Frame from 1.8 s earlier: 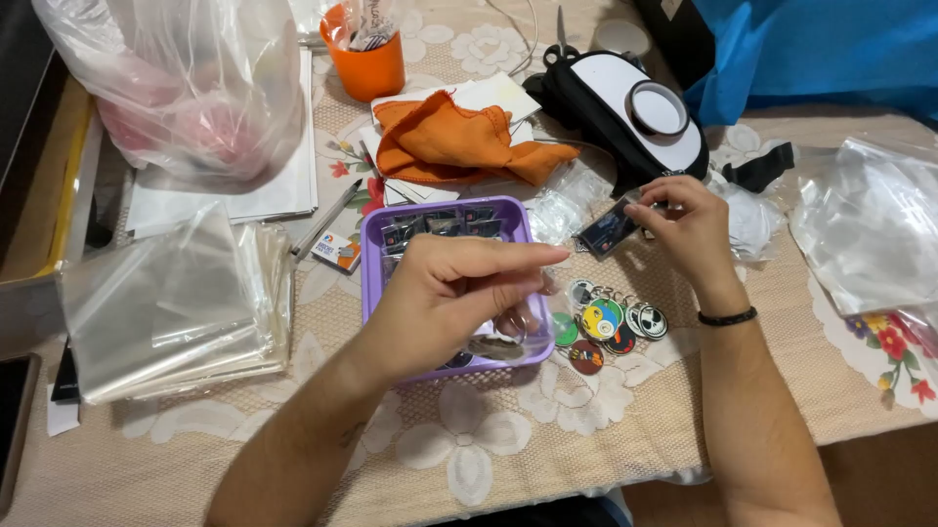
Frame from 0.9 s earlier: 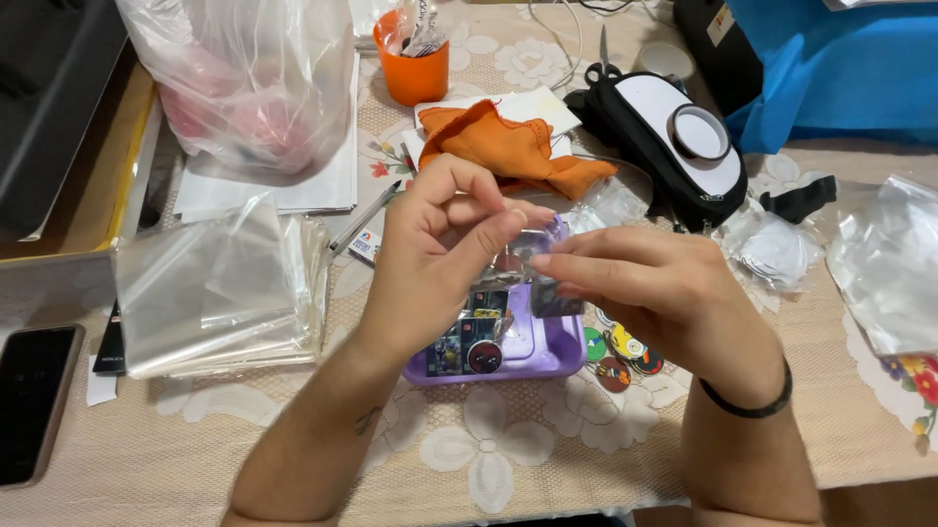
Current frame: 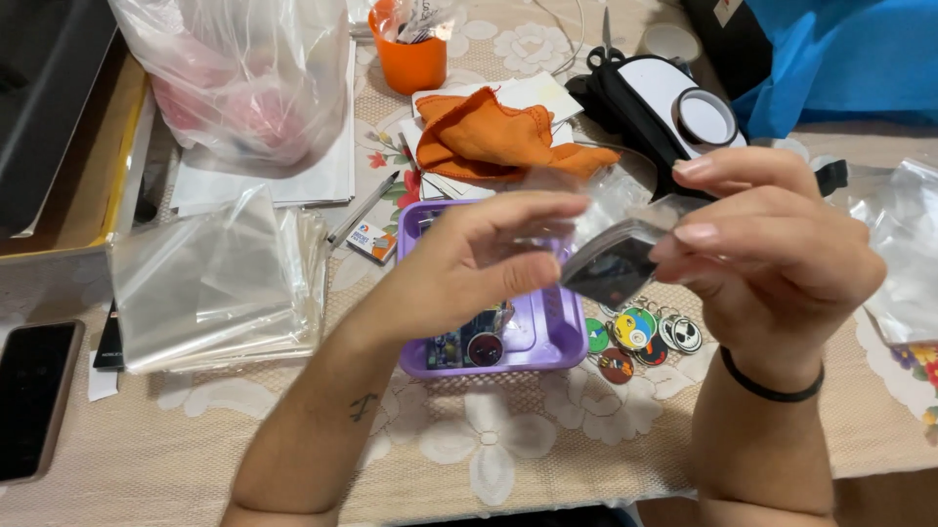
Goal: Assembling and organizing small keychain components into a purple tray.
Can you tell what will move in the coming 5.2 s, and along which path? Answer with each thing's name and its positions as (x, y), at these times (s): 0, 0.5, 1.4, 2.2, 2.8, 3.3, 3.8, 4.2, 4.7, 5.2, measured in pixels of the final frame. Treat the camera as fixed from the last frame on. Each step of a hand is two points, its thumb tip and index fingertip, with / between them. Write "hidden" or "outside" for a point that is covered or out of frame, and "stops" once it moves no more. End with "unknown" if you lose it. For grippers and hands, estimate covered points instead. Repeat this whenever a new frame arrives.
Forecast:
small clear bag with bronze keychain: (536, 234) hidden hidden hidden hidden (517, 322) (540, 278) (528, 244) (561, 243) (575, 255)
clear packet of dark cards: (613, 263) (576, 299) (562, 319) (553, 357) (573, 353) (586, 332) (657, 249) (671, 228) stops
dark printed card with white back: hidden hidden hidden hidden (588, 322) (564, 405) (619, 232) (649, 141) (704, 240) (737, 242)
left hand: (558, 271)/(589, 208) (564, 352)/(608, 303) (563, 377)/(577, 305) (554, 410)/(552, 362) (547, 402)/(571, 353) (564, 385)/(558, 346) (542, 244)/(580, 205) (526, 224)/(493, 118) (545, 246)/(560, 226) (560, 260)/(570, 240)
right hand: (680, 265)/(686, 235) (624, 305)/(635, 268) (645, 322)/(621, 313) (606, 361)/(555, 335) (662, 304)/(641, 291) (604, 373)/(591, 362) (669, 239)/(676, 242) (685, 138)/(705, 144) (762, 241)/(775, 233) (710, 222)/(718, 231)

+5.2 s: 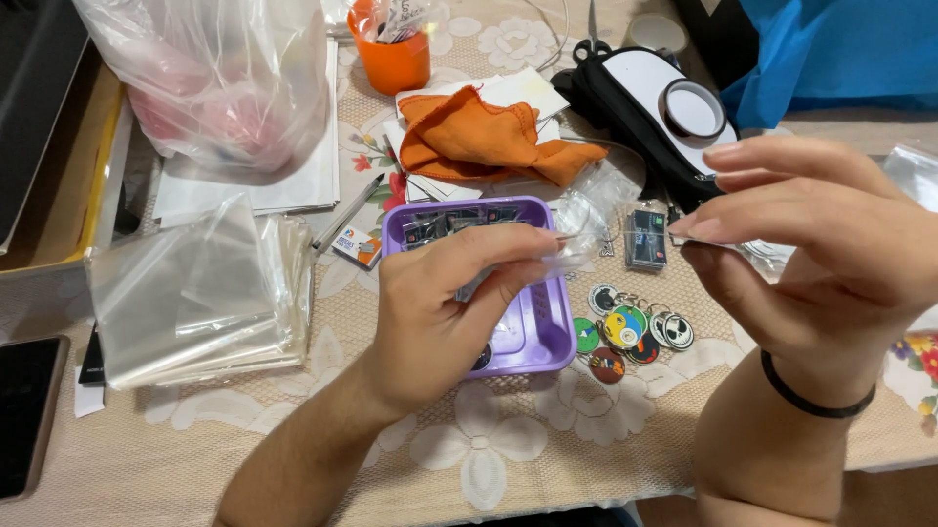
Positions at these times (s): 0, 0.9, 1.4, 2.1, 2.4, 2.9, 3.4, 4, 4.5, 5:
small clear bag with bronze keychain: (554, 261) (538, 287) (540, 271) (504, 291) (532, 312) (525, 311) (521, 301) (518, 292) (545, 272) (553, 280)
dark printed card with white back: (721, 243) (555, 222) (668, 262) (597, 267) (597, 279) (566, 257) (557, 247) (557, 256) (565, 226) (546, 253)
left hand: (539, 266)/(548, 246) (545, 265)/(554, 258) (541, 260)/(543, 254) (555, 287)/(556, 267) (562, 288)/(571, 267) (537, 261)/(551, 241) (535, 255)/(541, 230) (532, 250)/(544, 237) (555, 311)/(552, 216) (545, 292)/(566, 250)
right hand: (693, 223)/(701, 232) (575, 243)/(586, 229) (750, 261)/(747, 244) (655, 266)/(642, 260) (598, 294)/(622, 245) (588, 251)/(613, 244) (582, 245)/(610, 250) (573, 269)/(602, 263) (619, 212)/(637, 209) (597, 250)/(589, 229)

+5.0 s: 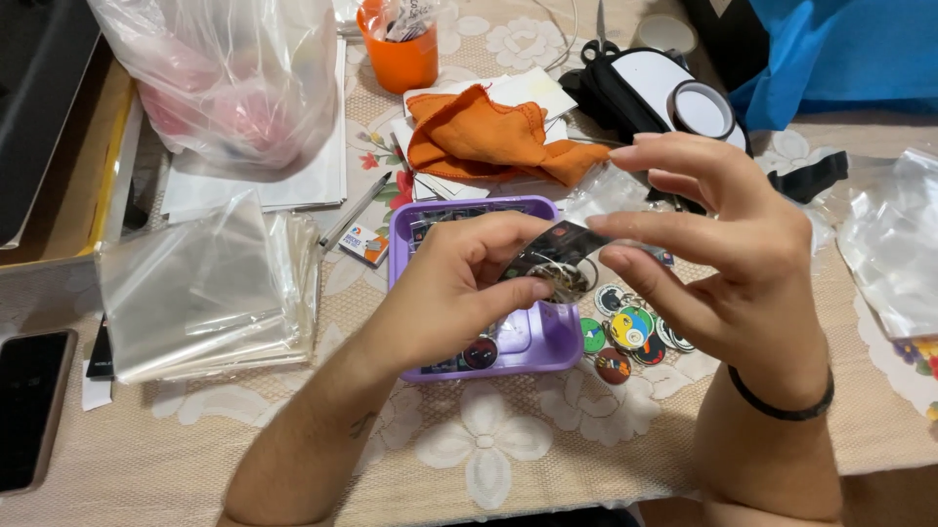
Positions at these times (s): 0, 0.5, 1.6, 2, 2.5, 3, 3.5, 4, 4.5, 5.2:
small clear bag with bronze keychain: (560, 277) (555, 264) (557, 234) (539, 268) (522, 260) (531, 235) (533, 254) (522, 264) (514, 266) (512, 284)
dark printed card with white back: (554, 249) (546, 263) (553, 230) (531, 261) (514, 254) (525, 230) (529, 245) (518, 255) (510, 260) (510, 273)
left hand: (552, 288)/(574, 247) (566, 299)/(569, 232) (530, 228)/(533, 214) (531, 241)/(529, 244) (506, 222)/(498, 196) (474, 247)/(477, 244) (522, 353)/(504, 308) (512, 357)/(502, 305) (508, 356)/(496, 316) (456, 360)/(480, 301)
right hand: (605, 246)/(598, 226) (587, 246)/(611, 187) (584, 216)/(593, 212) (548, 253)/(550, 237) (528, 246)/(528, 240) (555, 224)/(552, 215) (551, 243)/(553, 231) (534, 243)/(529, 240) (526, 246)/(525, 248) (528, 307)/(532, 287)

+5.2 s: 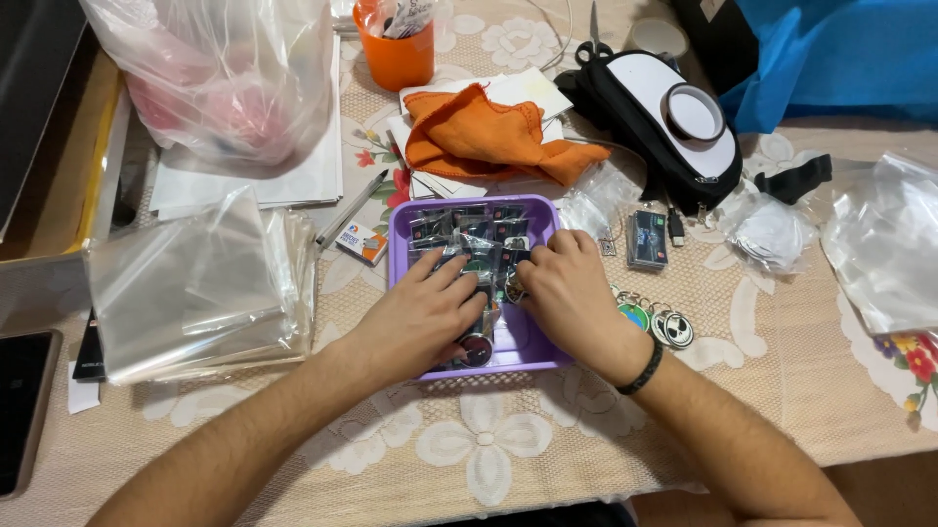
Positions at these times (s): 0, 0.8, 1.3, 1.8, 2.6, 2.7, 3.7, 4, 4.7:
small clear plastic bag: hidden hidden (596, 207) (601, 197) (591, 238) (591, 239) (581, 231) stops
left hand: (458, 355)/(482, 296) (471, 335)/(523, 323) (524, 294)/(556, 251) (604, 217)/(603, 170) (601, 220)/(607, 201) (605, 219)/(609, 202) (563, 214)/(584, 199) (576, 224)/(588, 201) (574, 216)/(587, 210)
right hand: (528, 303)/(532, 282) (663, 180)/(680, 198) (591, 237)/(599, 200) (609, 218)/(619, 190) (598, 249)/(607, 241) (595, 249)/(604, 241) (631, 300)/(632, 282) (610, 317)/(595, 312) (602, 326)/(599, 311)

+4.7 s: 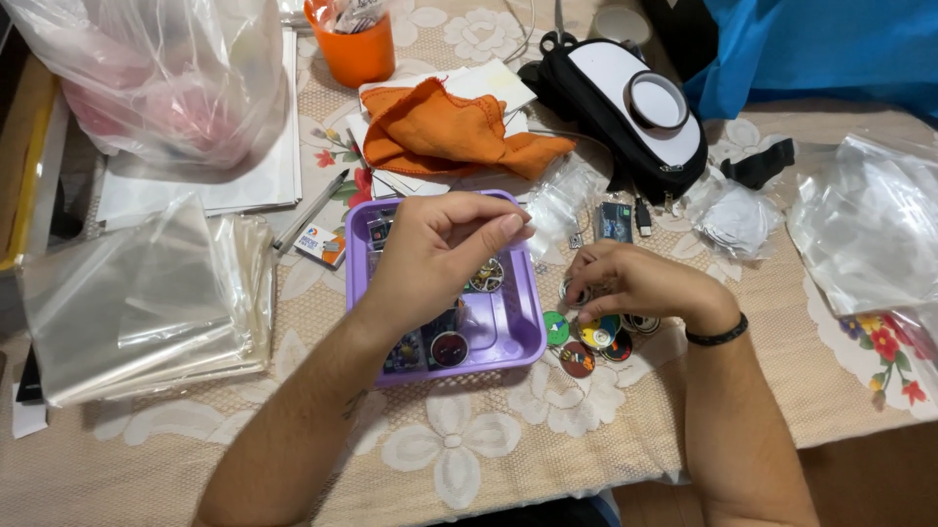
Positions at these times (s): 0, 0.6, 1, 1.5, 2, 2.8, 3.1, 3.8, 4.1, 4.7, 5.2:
clear packet of dark cards: (614, 222) (614, 222) (614, 222) (614, 222) (614, 222) (614, 222) (614, 222) (614, 222) (614, 222) (614, 233) (573, 193)
small clear plastic bag: (536, 239) (533, 238) (535, 241) (540, 252) (528, 257) (535, 262) (526, 264) (508, 260) (527, 252) (515, 294) (488, 276)
round yellow and blue keychain: (598, 331) (580, 255) (612, 226) (611, 237) (568, 242) (540, 257) (523, 275) (490, 287) (508, 283) (502, 303) (481, 281)
left hand: (519, 218)/(533, 211) (521, 228)/(527, 223) (519, 230)/(524, 227) (526, 262)/(528, 243) (516, 264)/(515, 244) (526, 257)/(544, 242) (512, 241)/(534, 225) (484, 218)/(517, 198) (494, 222)/(517, 201) (518, 246)/(536, 250) (517, 234)/(531, 236)
right hand: (567, 326)/(564, 310) (597, 253)/(602, 262) (634, 203)/(617, 200) (613, 241)/(725, 191) (584, 248)/(599, 233) (544, 291)/(570, 257) (552, 269)/(534, 241) (550, 254)/(557, 202) (583, 225)/(588, 195) (589, 201)/(596, 180) (587, 181)/(595, 168)

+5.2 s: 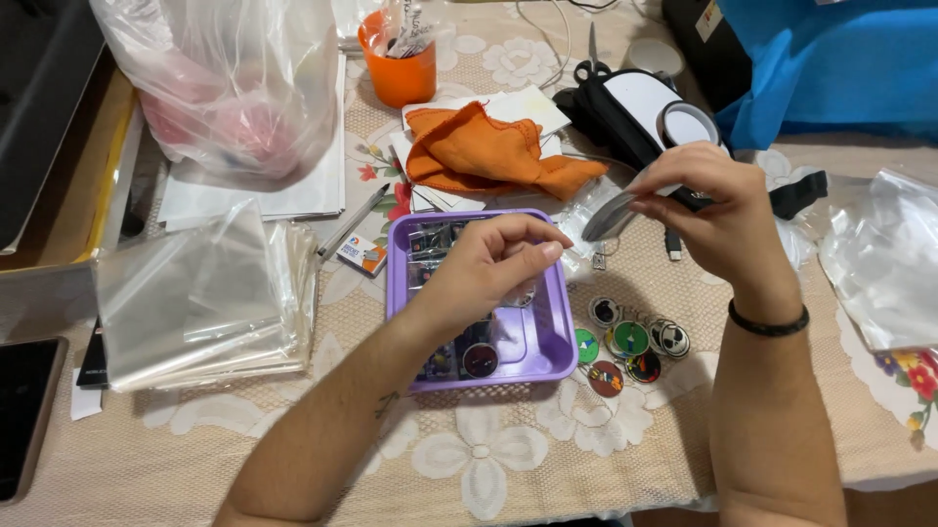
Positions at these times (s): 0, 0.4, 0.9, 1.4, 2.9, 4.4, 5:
clear packet of dark cards: (610, 215) (559, 290) (569, 278) (600, 287) (579, 302) (535, 364) (549, 352)
small clear plastic bag: (525, 290) (513, 287) (522, 283) (541, 279) (528, 292) hidden (501, 321)
round yellow and blue keychain: (520, 294) (511, 293) (520, 290) (544, 282) (530, 294) hidden (501, 322)
left hand: (559, 251)/(571, 253) (535, 242)/(541, 231) (543, 233)/(541, 212) (529, 281)/(565, 305) (574, 361)/(587, 305) (517, 413)/(557, 354) (526, 397)/(509, 359)
right hand: (625, 205)/(634, 192) (568, 275)/(562, 267) (562, 254)/(568, 246) (590, 259)/(597, 257) (596, 332)/(598, 306) (568, 379)/(569, 360) (587, 331)/(561, 322)

